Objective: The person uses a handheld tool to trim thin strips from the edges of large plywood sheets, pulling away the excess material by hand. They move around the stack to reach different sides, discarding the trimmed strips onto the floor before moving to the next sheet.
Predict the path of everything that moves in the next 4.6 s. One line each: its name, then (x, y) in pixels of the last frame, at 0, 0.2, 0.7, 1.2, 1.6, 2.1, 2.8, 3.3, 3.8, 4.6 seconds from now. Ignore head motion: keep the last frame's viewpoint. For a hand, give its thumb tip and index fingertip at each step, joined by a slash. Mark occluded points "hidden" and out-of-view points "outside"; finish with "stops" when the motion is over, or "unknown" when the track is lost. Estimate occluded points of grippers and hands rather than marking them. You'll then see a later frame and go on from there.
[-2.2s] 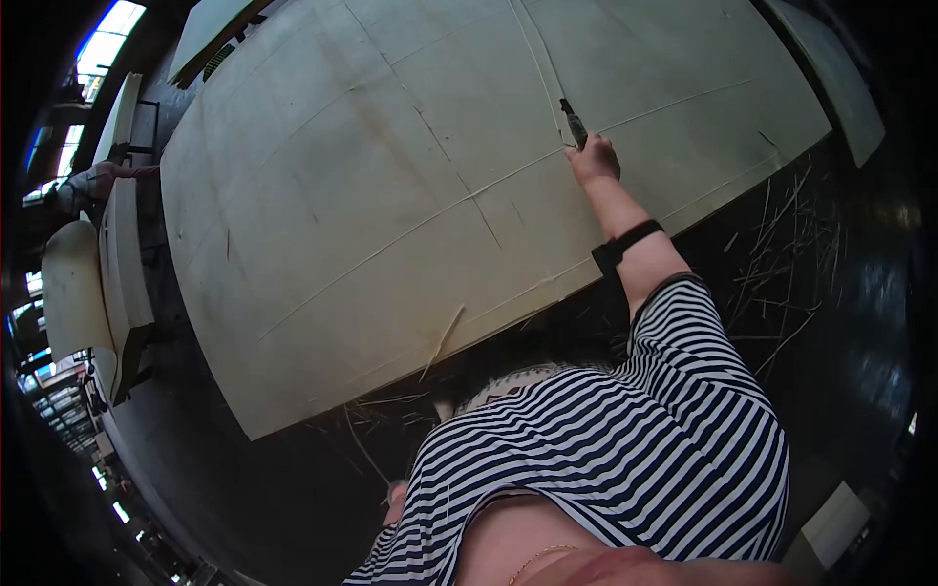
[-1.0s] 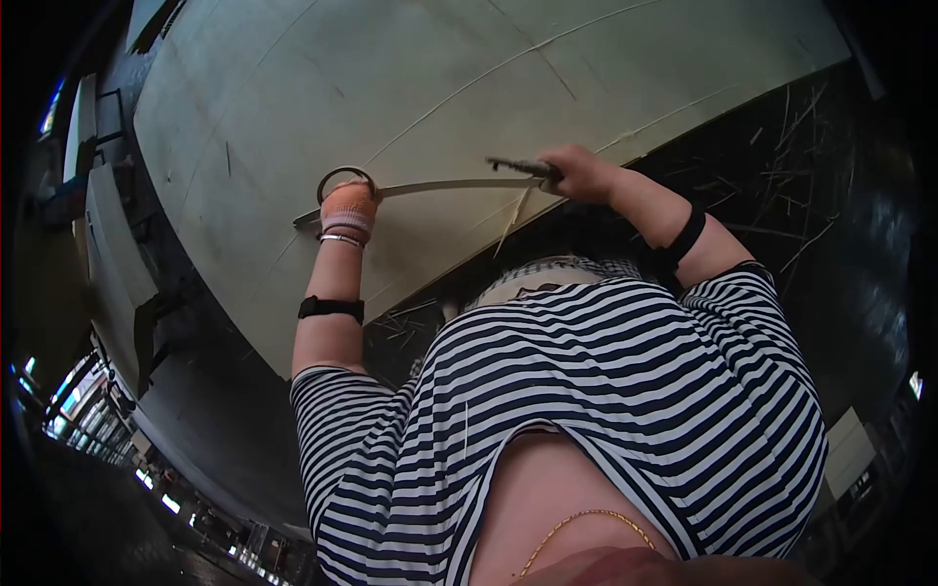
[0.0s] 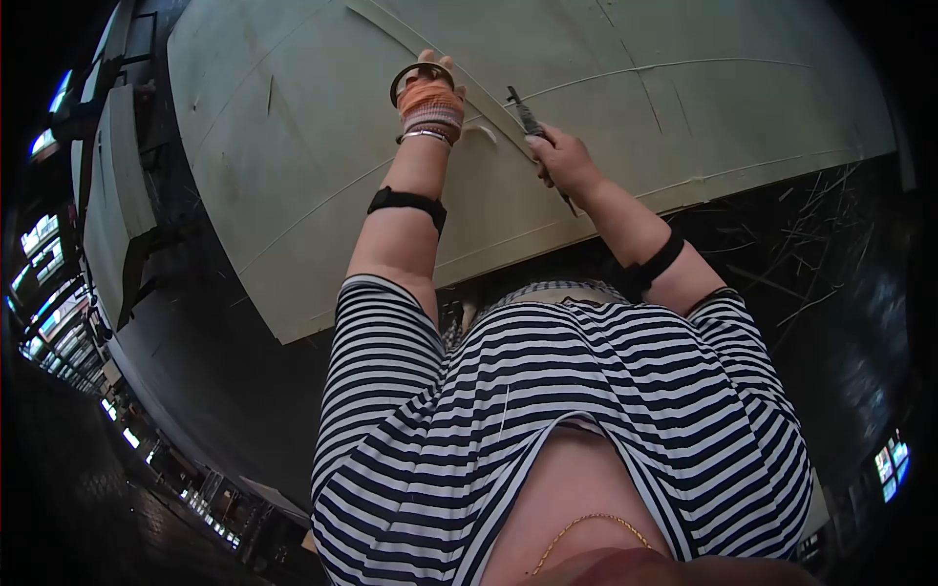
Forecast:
dark handheld cutting knife: (533, 127) (494, 109) (481, 95) (509, 120) (578, 179) (591, 144) (736, 234) (732, 205) (732, 192) (725, 223)
thin roll of tape: (422, 84) (424, 82) (427, 81) (429, 84) (431, 84) (431, 85) (612, 154) (676, 140) (675, 129) (688, 150)
wide pale veneer strip: (457, 81) (447, 76) (442, 71) (441, 67) (450, 78) (467, 87) (463, 80) stops
short thin veneer sliver: hidden hidden hidden hidden (522, 128) (574, 115) (715, 215) (708, 185) (705, 174) (711, 179)
left hand: (459, 87)/(443, 59) (460, 88)/(446, 59) (462, 89)/(449, 62) (481, 81)/(445, 56) (481, 84)/(447, 63) (484, 83)/(447, 54) (646, 179)/(640, 139) (698, 170)/(698, 144) (696, 156)/(699, 134) (719, 184)/(706, 146)
right hand: (532, 137)/(532, 147) (494, 121)/(494, 123) (479, 105)/(483, 101) (512, 135)/(513, 126) (571, 202)/(582, 196) (588, 164)/(590, 161) (719, 251)/(720, 250) (711, 208)/(713, 212) (709, 194)/(713, 201) (718, 226)/(713, 230)

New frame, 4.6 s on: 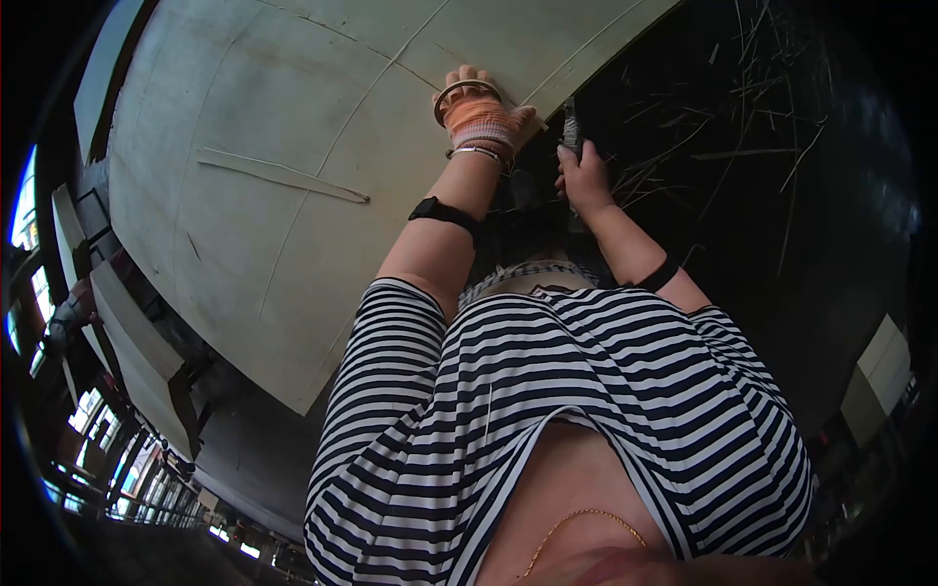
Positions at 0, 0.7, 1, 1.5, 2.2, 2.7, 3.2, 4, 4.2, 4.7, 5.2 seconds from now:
dark handheld cutting knife: (570, 138) (509, 229) (565, 122) (555, 102) (535, 209) (333, 179) (308, 279) (250, 347) (254, 348) (225, 352) (121, 338)
thin roll of tape: (466, 100) (470, 101) (468, 104) (464, 108) (359, 227) (313, 335) (294, 392) (269, 421) (277, 442) (205, 391) (123, 337)
wide pale veneer strip: (283, 174) (283, 174) (283, 174) (283, 174) (283, 174) (264, 171) (249, 247) (210, 327) (211, 330) (187, 327) (103, 328)
left hand: (526, 106)/(486, 79) (525, 115)/(482, 87) (523, 119)/(479, 89) (519, 119)/(473, 93) (402, 215)/(368, 193) (328, 318)/(308, 312) (302, 379)/(285, 377) (275, 418)/(266, 412) (277, 435)/(274, 433) (208, 391)/(208, 382) (118, 334)/(120, 327)
right hand: (559, 147)/(564, 153) (509, 225)/(515, 226) (543, 135)/(558, 141) (539, 123)/(551, 116) (534, 225)/(540, 214) (350, 191)/(350, 174) (313, 290)/(316, 284) (258, 356)/(259, 351) (262, 357)/(263, 351) (231, 362)/(232, 356) (126, 344)/(126, 342)

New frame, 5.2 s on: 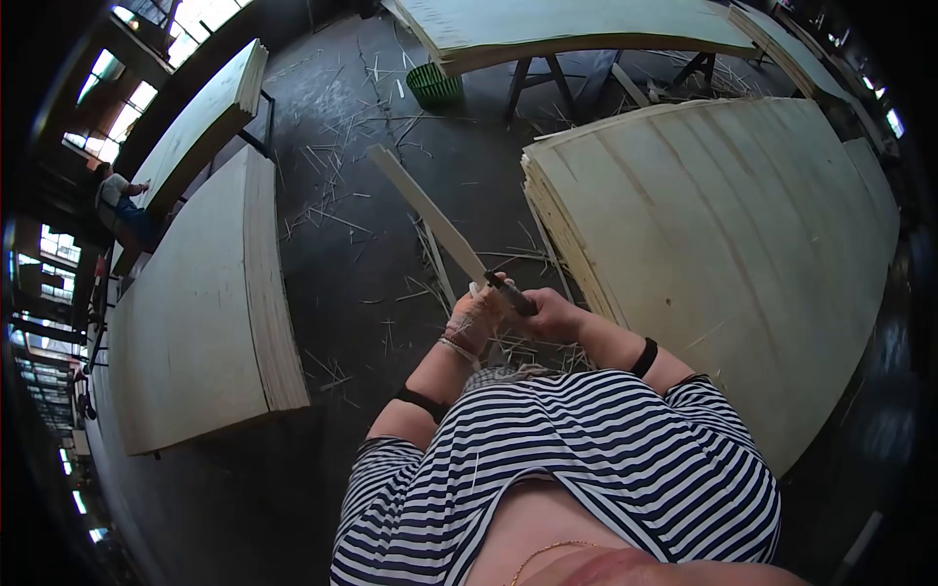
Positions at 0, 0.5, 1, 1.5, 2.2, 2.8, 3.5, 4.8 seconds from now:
dark handheld cutting knife: (514, 297) (597, 150) (525, 51) (534, 54) (600, 34) (659, 46) (673, 123) (696, 113)
thin roll of tape: (476, 296) (414, 126) (421, 58) (443, 39) (470, 19) (637, 39) hidden (589, 64)
wide pale veneer strip: (435, 220) (402, 85) (415, 30) (434, 25) outside (682, 39) (719, 121) (719, 121)
left hand: (491, 280)/(500, 277) (426, 115)/(430, 120) (429, 51)/(431, 55) (446, 43)/(447, 50) (484, 22)/(478, 27) (636, 41)/(636, 47) (656, 102)/(659, 108) (594, 71)/(596, 71)
right hand: (518, 321)/(519, 317) (585, 152)/(583, 166) (515, 54)/(523, 60) (523, 56)/(528, 60) (591, 33)/(596, 38) (648, 39)/(650, 45) (664, 112)/(661, 126) (690, 109)/(693, 114)

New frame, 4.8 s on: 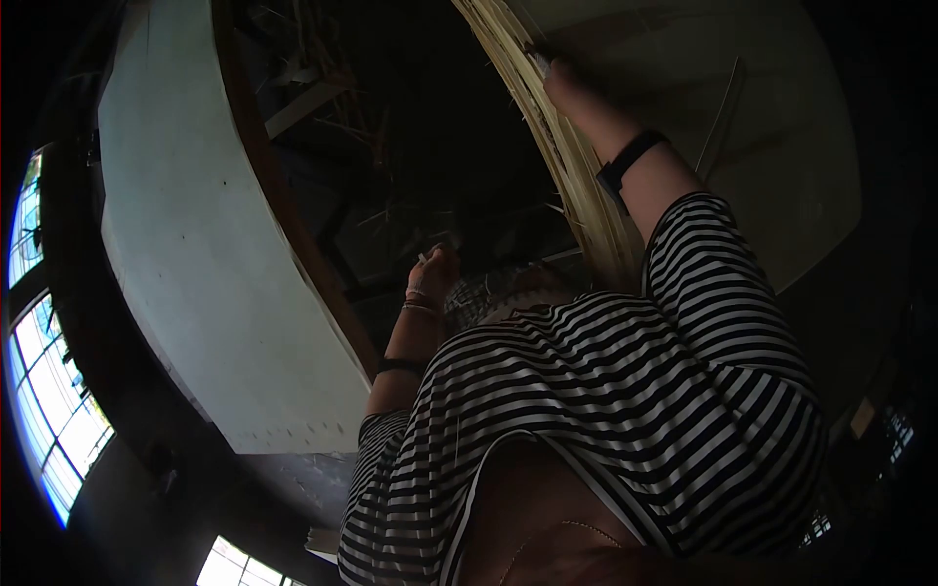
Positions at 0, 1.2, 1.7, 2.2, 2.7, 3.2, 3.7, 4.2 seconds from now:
dark handheld cutting knife: (541, 63) hidden (656, 265) (588, 214) (589, 192) (590, 168) (585, 176) hidden
thin roll of tape: (424, 264) (529, 120) (522, 122) (514, 123) (531, 85) (548, 48) (540, 47) (445, 56)
left hand: (438, 253)/(437, 250) (576, 117)/(561, 112) (550, 131)/(547, 131) (539, 138)/(537, 135) (475, 93)/(477, 92) (540, 74)/(548, 72) (537, 71)/(541, 68) (466, 82)/(465, 72)
right hand: (534, 74)/(538, 68) (641, 305)/(649, 290) (634, 285)/(647, 270) (592, 230)/(597, 214) (586, 191)/(603, 178) (583, 178)/(595, 162) (587, 192)/(600, 183) (575, 180)/(594, 160)

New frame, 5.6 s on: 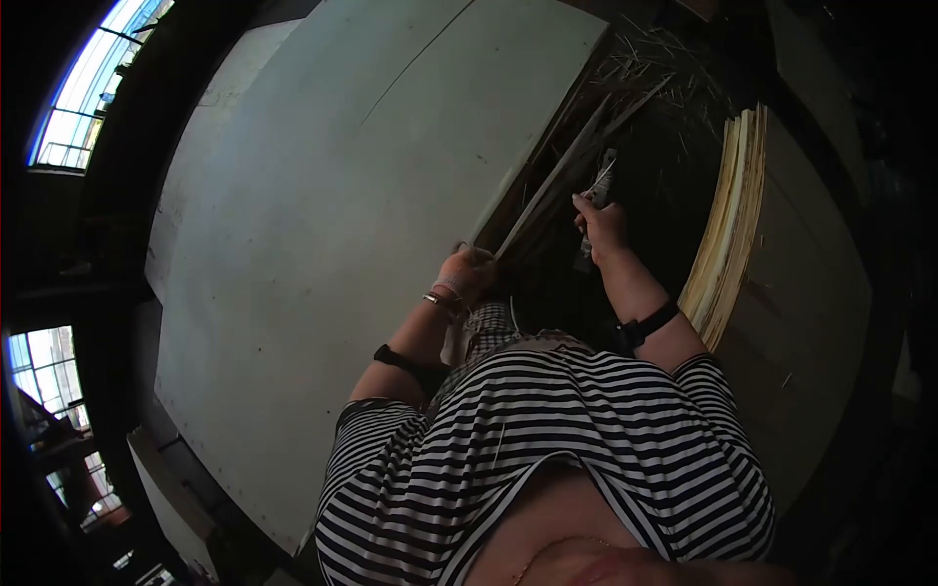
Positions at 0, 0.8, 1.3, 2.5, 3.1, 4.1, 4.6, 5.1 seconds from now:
dark handheld cutting knife: (598, 193) (507, 29) (474, 3) outside outside (457, 20) (458, 22) (442, 26)
thin roll of tape: (462, 253) (418, 80) (401, 71) (454, 46) (454, 45) (456, 38) (459, 46) (453, 48)
long thin veneer sliver: (554, 176) (484, 48) (460, 41) (469, 40) (468, 42) (445, 47) stops
left hand: (492, 265)/(494, 263) (440, 80)/(440, 82) (425, 60)/(410, 62) (476, 39)/(454, 36) (477, 37)/(455, 35) (479, 27)/(471, 32) (477, 35)/(473, 43) (469, 34)/(465, 48)
right hand: (576, 196)/(580, 204) (509, 36)/(507, 27) (480, 6)/(482, 3) outside outside (466, 24)/(457, 21) (467, 28)/(461, 25) (451, 25)/(449, 22)

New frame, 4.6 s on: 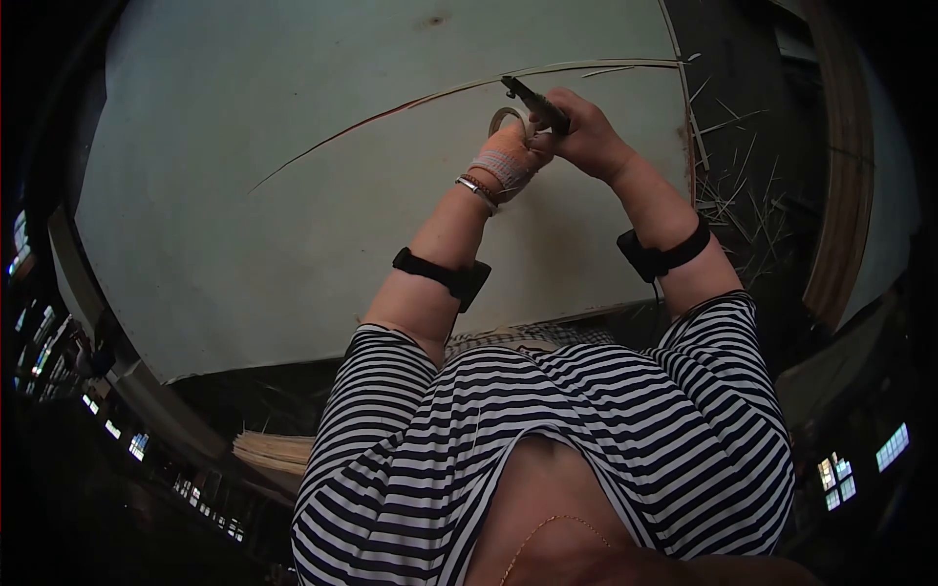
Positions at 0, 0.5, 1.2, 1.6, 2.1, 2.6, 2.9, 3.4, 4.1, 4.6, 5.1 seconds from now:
dark handheld cutting knife: (542, 110) (539, 44) (556, 41) (538, 237) (278, 453) (241, 455) (211, 416) (195, 453) (177, 398) (155, 380) (118, 389)
thin roll of tape: (509, 129) (505, 111) (543, 144) (430, 244) (266, 455) (244, 473) (233, 478) (199, 466) (162, 403) (149, 382) (134, 404)
large pale veneer sheet: (388, 161) (388, 161) (388, 161) (388, 161) (388, 161) (388, 161) (388, 161) (388, 161) (388, 161) (129, 367) (122, 406)
left hand: (550, 146)/(539, 137) (550, 116)/(525, 123) (579, 162)/(562, 160) (459, 246)/(479, 250) (262, 457)/(275, 450) (237, 475)/(240, 470) (234, 483)/(231, 480) (201, 468)/(193, 460) (161, 400)/(158, 399) (149, 381)/(148, 376) (134, 407)/(133, 398)
right hand: (541, 142)/(539, 125) (553, 58)/(558, 47) (558, 62)/(573, 50) (521, 230)/(517, 223) (291, 463)/(289, 455) (252, 460)/(250, 457) (223, 423)/(222, 416) (204, 459)/(204, 455) (182, 407)/(180, 398) (159, 387)/(159, 382) (124, 394)/(123, 390)

